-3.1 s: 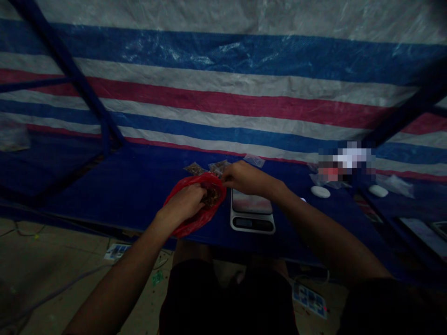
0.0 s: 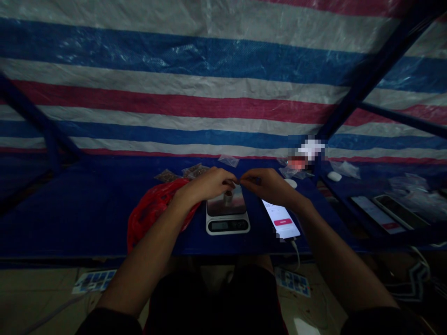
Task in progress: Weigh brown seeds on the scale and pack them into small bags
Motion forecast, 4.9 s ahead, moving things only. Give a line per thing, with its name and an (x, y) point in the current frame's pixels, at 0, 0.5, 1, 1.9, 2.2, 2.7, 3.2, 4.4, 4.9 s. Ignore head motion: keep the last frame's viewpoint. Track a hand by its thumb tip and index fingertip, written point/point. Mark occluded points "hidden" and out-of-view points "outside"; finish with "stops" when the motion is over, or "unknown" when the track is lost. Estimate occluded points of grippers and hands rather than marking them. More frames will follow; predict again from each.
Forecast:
red plastic bag of seeds: (154, 214) (154, 214) (155, 215) (158, 217) (158, 217) (158, 217) (158, 217) hidden (163, 216)
left hand: (231, 188)/(240, 188) (194, 191)/(202, 191) unknown
right hand: (241, 182)/(238, 185) (209, 188)/(198, 191) (185, 210)/(185, 208) (203, 188)/(198, 194) (231, 189)/(228, 193) (229, 192)/(228, 193) (243, 179)/(241, 185) (190, 213)/(183, 219) (189, 208)/(185, 210)

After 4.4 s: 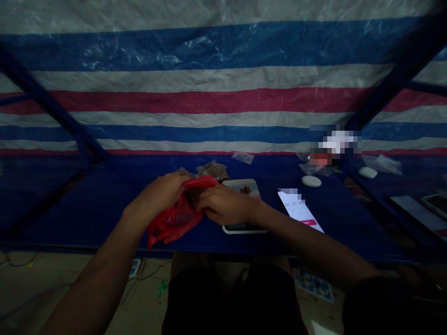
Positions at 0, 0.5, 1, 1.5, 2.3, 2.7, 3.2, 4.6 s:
red plastic bag of seeds: hidden (181, 214) (181, 217) (179, 205) (184, 206) stops
right hand: (206, 212)/(199, 217) (205, 206)/(201, 208) (201, 211)/(199, 212) (207, 197)/(206, 204) (248, 189)/(247, 195) (245, 189)/(242, 193) (263, 207)/(258, 208) (265, 186)/(259, 187)

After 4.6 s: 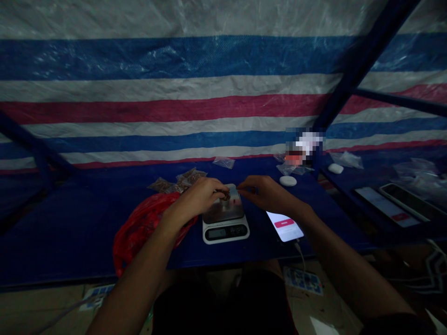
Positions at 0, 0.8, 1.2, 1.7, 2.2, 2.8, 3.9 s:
left hand: (226, 194)/(232, 199) (224, 195)/(233, 187) (222, 195)/(228, 190) (207, 196)/(212, 194) (206, 198)/(213, 197) (175, 219)/(181, 217) (164, 236)/(176, 233)
right hand: (241, 192)/(236, 192) (238, 204)/(235, 207) (236, 195)/(236, 195) (232, 195)/(230, 196) (230, 212)/(227, 213) (234, 212)/(233, 216) (199, 196)/(187, 201)

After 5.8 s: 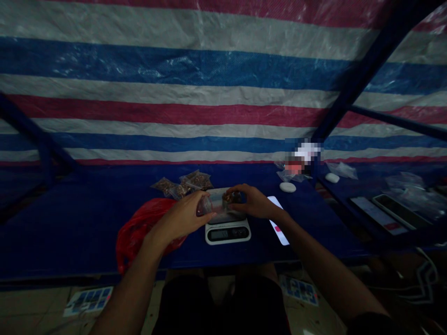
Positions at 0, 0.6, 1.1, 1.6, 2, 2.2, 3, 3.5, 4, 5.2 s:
red plastic bag of seeds: (145, 230) (145, 230) (145, 230) (145, 230) (145, 230) (145, 230) (145, 225) (149, 226) (152, 225) (154, 226)
small clear cup: (231, 199) (223, 194) (218, 186) (227, 201) hidden hidden hidden hidden hidden (225, 205)
small clear zip bag: (205, 206) (211, 198) (211, 194) (213, 169) (210, 178) stops
left hand: (214, 212)/(212, 196) (222, 204)/(220, 191) (224, 201)/(218, 184) (219, 172)/(215, 167) (210, 181)/(208, 172) (207, 184)/(206, 169) (180, 229)/(183, 229) (181, 227)/(183, 223) (179, 225)/(182, 226) (189, 250)/(202, 242)
right hand: (230, 207)/(226, 196) (224, 202)/(214, 192) (214, 194)/(209, 191) (231, 206)/(223, 195) (195, 215)/(189, 217) (185, 223)/(183, 224) (186, 221)/(186, 225) (186, 224)/(186, 227) (188, 215)/(188, 223) (218, 192)/(213, 193)

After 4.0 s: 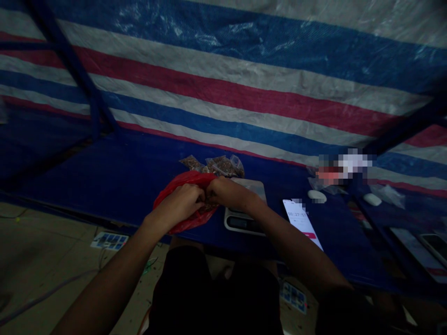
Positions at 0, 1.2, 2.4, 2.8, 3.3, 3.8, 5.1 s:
left hand: (202, 202)/(204, 204) (209, 228)/(222, 224) (227, 211)/(229, 215) (253, 189)/(256, 190) (249, 181)/(252, 185) unknown
right hand: (213, 196)/(210, 202) (248, 182)/(242, 181) (253, 188)/(246, 189) (282, 207)/(274, 207) (268, 190)/(262, 190) (221, 215)/(216, 211) (205, 202)/(202, 203)

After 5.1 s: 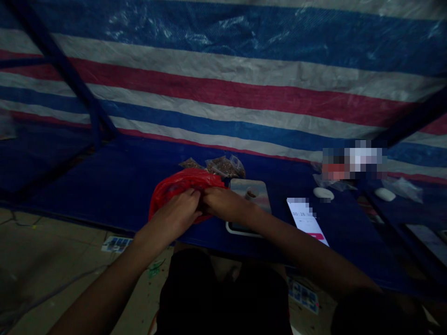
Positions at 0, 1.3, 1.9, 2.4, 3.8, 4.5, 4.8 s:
left hand: (199, 209)/(202, 200) (204, 200)/(208, 205) (243, 190)/(249, 193) (258, 191)/(262, 196) unknown
right hand: (206, 206)/(203, 206) (257, 188)/(253, 194) (256, 190)/(250, 193) (272, 187)/(267, 190) (209, 207)/(207, 212) stops

